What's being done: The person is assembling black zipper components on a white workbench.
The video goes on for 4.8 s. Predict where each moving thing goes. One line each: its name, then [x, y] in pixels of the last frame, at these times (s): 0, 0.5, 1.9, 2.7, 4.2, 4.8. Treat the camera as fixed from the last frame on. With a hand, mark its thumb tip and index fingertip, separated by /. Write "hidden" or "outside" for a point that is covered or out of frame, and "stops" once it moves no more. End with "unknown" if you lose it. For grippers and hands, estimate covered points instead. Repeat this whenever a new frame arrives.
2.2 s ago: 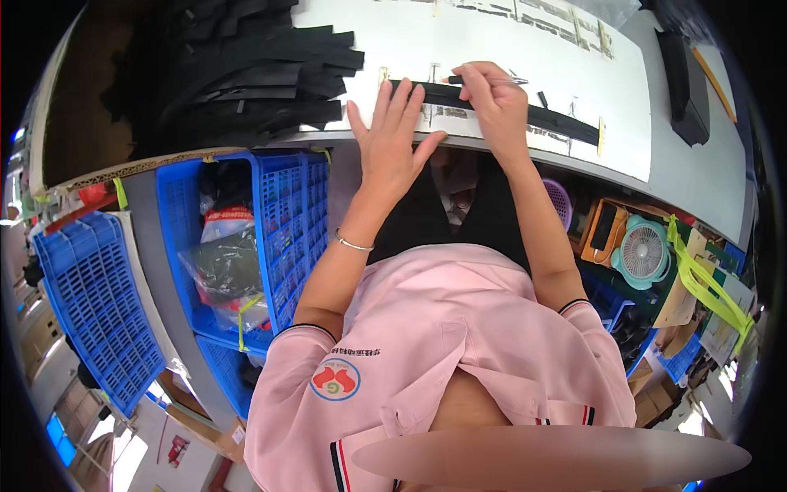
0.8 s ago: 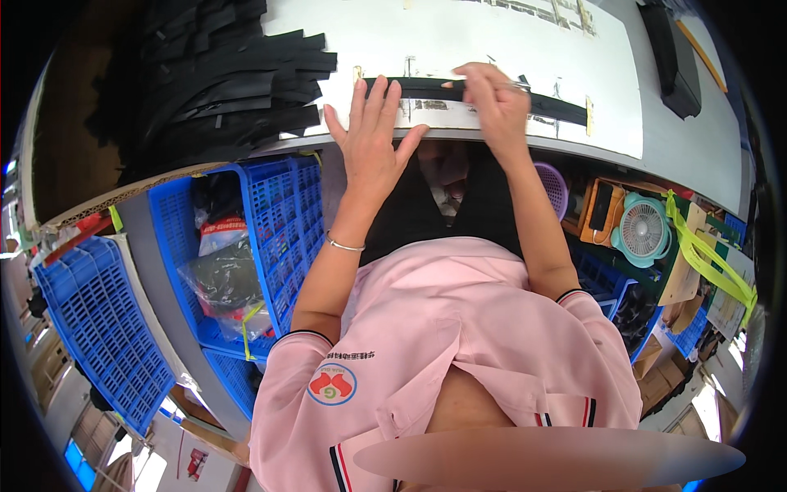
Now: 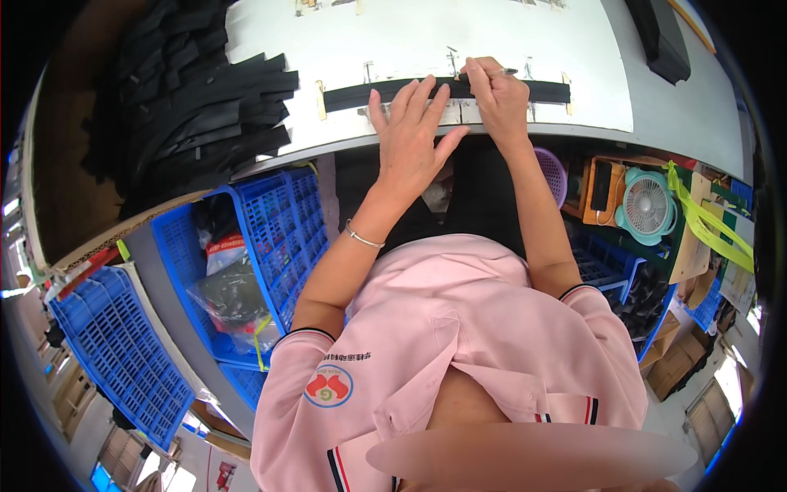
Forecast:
marking pen: [489, 74] [483, 76] [553, 84] [574, 92] [357, 92] [510, 119]
black zipper: [445, 89] [445, 89] [445, 89] [452, 74] [446, 22] [446, 22]
black zipper: hidden hidden hidden hidden [222, 89] [384, 74]
left hand: [462, 131]/[445, 91] [457, 129]/[445, 91] [512, 98]/[514, 90] [501, 102]/[494, 70] [274, 76]/[238, 69] [321, 85]/[301, 64]
right hand: [470, 63]/[462, 68] [464, 71]/[463, 82] [534, 72]/[528, 74] [560, 77]/[551, 76] [331, 73]/[320, 54] [501, 97]/[494, 86]

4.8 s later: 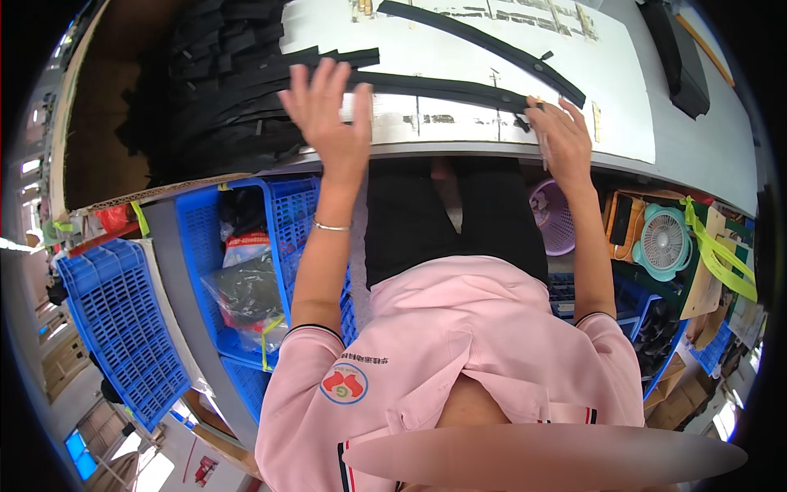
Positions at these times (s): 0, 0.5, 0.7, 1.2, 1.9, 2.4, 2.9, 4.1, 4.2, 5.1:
marking pen: [542, 143] [592, 149] [595, 151] [505, 96] [450, 89] [444, 94] [532, 93] [518, 99] [518, 96] [596, 104]
black zipper: [430, 87] [486, 102] stops
left hand: [371, 89]/[355, 67] [449, 140]/[426, 100] [440, 142]/[421, 103] [441, 141]/[422, 104] [444, 143]/[408, 101] unknown
right hand: [536, 122]/[530, 110] [579, 133]/[584, 118] [582, 133]/[586, 118] [479, 87]/[467, 82] [426, 90]/[425, 88] [424, 98]/[426, 104] [516, 82]/[506, 86] [501, 95]/[500, 103] [500, 96]/[500, 103] [583, 95]/[569, 102]

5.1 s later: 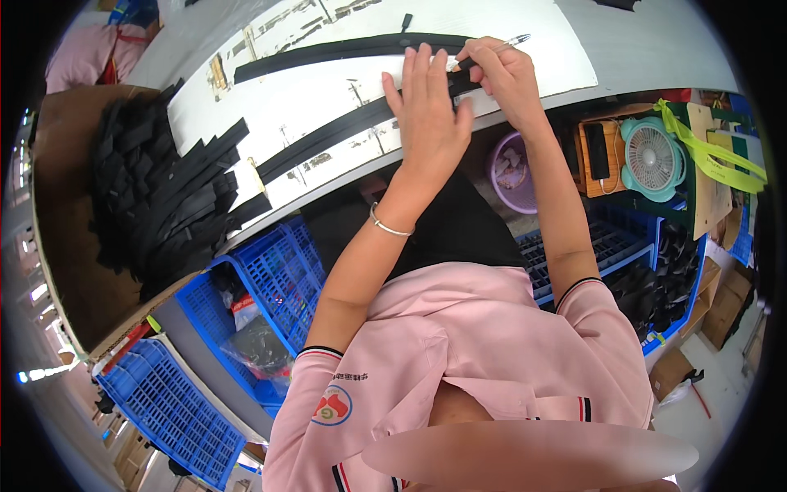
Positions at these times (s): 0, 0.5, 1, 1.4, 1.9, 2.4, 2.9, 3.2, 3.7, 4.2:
marking pen: [492, 50] [487, 59] [481, 62] [488, 72] [497, 75] [515, 64] [492, 69] [493, 67] [442, 137] [519, 109]
black zipper: [375, 112] [375, 112] [375, 112] [375, 112] [375, 112] [359, 66] [343, 52] stops
black zipper: hidden hidden hidden hidden hidden [200, 240] [199, 253] [199, 255] [310, 153] [365, 116]
left hand: [463, 106]/[441, 60] [449, 98]/[442, 85] [449, 98]/[443, 86] [449, 97]/[443, 86] [442, 113]/[432, 88] [410, 91]/[397, 65] [266, 231]/[262, 204] [272, 201]/[272, 188] [411, 115]/[407, 87] [347, 169]/[319, 140]
right hand: [471, 49]/[461, 64] [465, 55]/[455, 67] [454, 64]/[453, 67] [460, 72]/[456, 80] [476, 73]/[468, 83] [491, 53]/[477, 53] [462, 54]/[452, 37] [466, 54]/[455, 37] [427, 135]/[417, 109] [499, 100]/[494, 75]

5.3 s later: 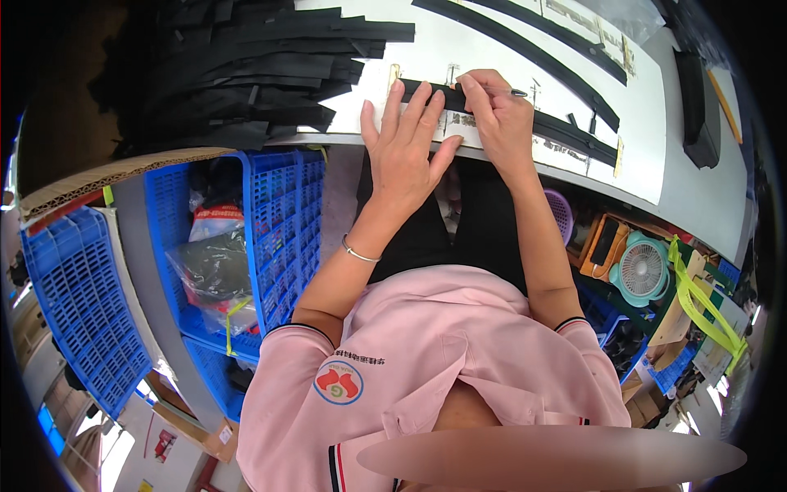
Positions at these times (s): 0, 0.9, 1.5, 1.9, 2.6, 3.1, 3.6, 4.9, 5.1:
marking pen: [492, 90] [486, 95] [567, 117] [560, 115] [557, 120] [622, 146] [617, 143] [603, 146] [616, 161]
left hand: [454, 140]/[439, 99] [452, 139]/[439, 101] [450, 140]/[436, 101] [519, 143]/[519, 116] [510, 126]/[512, 116] [521, 123]/[526, 117] [579, 142]/[579, 130] [571, 147]/[578, 137] [553, 163]/[561, 141]
right hand: [464, 84]/[463, 86] [462, 93]/[457, 100] [552, 103]/[543, 106] [544, 102]/[538, 107] [539, 113]/[531, 120] [613, 131]/[601, 132] [605, 129]/[594, 130] [593, 138]/[585, 140] [606, 146]/[595, 150]

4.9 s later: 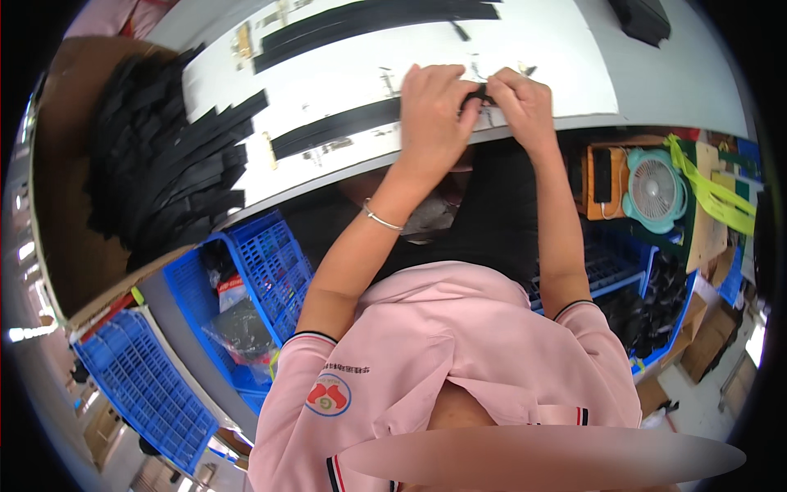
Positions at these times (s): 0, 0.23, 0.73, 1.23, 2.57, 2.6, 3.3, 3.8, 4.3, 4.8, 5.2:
marking pen: [509, 82] [532, 90] [544, 78] [497, 76] [511, 110] [506, 109] [346, 104] [342, 115] [427, 89] [436, 79] [433, 79]
black zipper: [398, 109] [398, 109] [380, 63] [385, 54] stops
black zipper: hidden hidden hidden [223, 132] [393, 109] stops
left hand: [472, 104]/[472, 90] [457, 132]/[453, 106] [316, 94]/[312, 67] [281, 101]/[275, 92] [356, 164]/[310, 136] [356, 164]/[311, 136] [363, 163]/[316, 136] [361, 162]/[317, 136] [359, 163]/[314, 138] [358, 166]/[312, 137] [395, 130]/[384, 109]
right hand: [491, 81]/[488, 88] [512, 81]/[504, 92] [523, 64]/[509, 54] [476, 64]/[471, 42] [491, 96]/[482, 79] [469, 96]/[459, 83] [321, 114]/[329, 114] [321, 126]/[330, 129] [397, 88]/[393, 94] [409, 77]/[409, 82] [404, 80]/[408, 83]

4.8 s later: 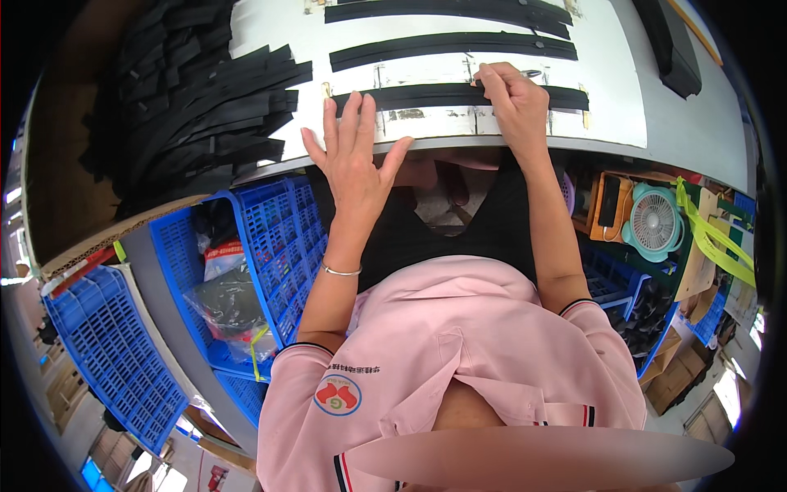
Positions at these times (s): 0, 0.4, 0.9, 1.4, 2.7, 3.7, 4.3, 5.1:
marking pen: [507, 77] [503, 77] [503, 84] [576, 90] [568, 95] [588, 101] [587, 97] [565, 139]
black zipper: [460, 95] [460, 95] [460, 95] [460, 95] [460, 95] [462, 47] stops
black zipper: hidden hidden hidden hidden hidden hidden [224, 84] [453, 93]
left hand: [408, 142]/[368, 103] [458, 115]/[454, 92] [455, 104]/[452, 98] [453, 104]/[450, 97] [530, 105]/[529, 99] [464, 74]/[461, 45] [332, 73]/[330, 63] [464, 136]/[448, 87]
right hand: [483, 69]/[479, 73] [477, 70]/[476, 74] [477, 81]/[476, 88] [548, 75]/[534, 81] [550, 86]/[542, 95] [572, 86]/[560, 88] [569, 83]/[559, 77] [546, 131]/[563, 107]

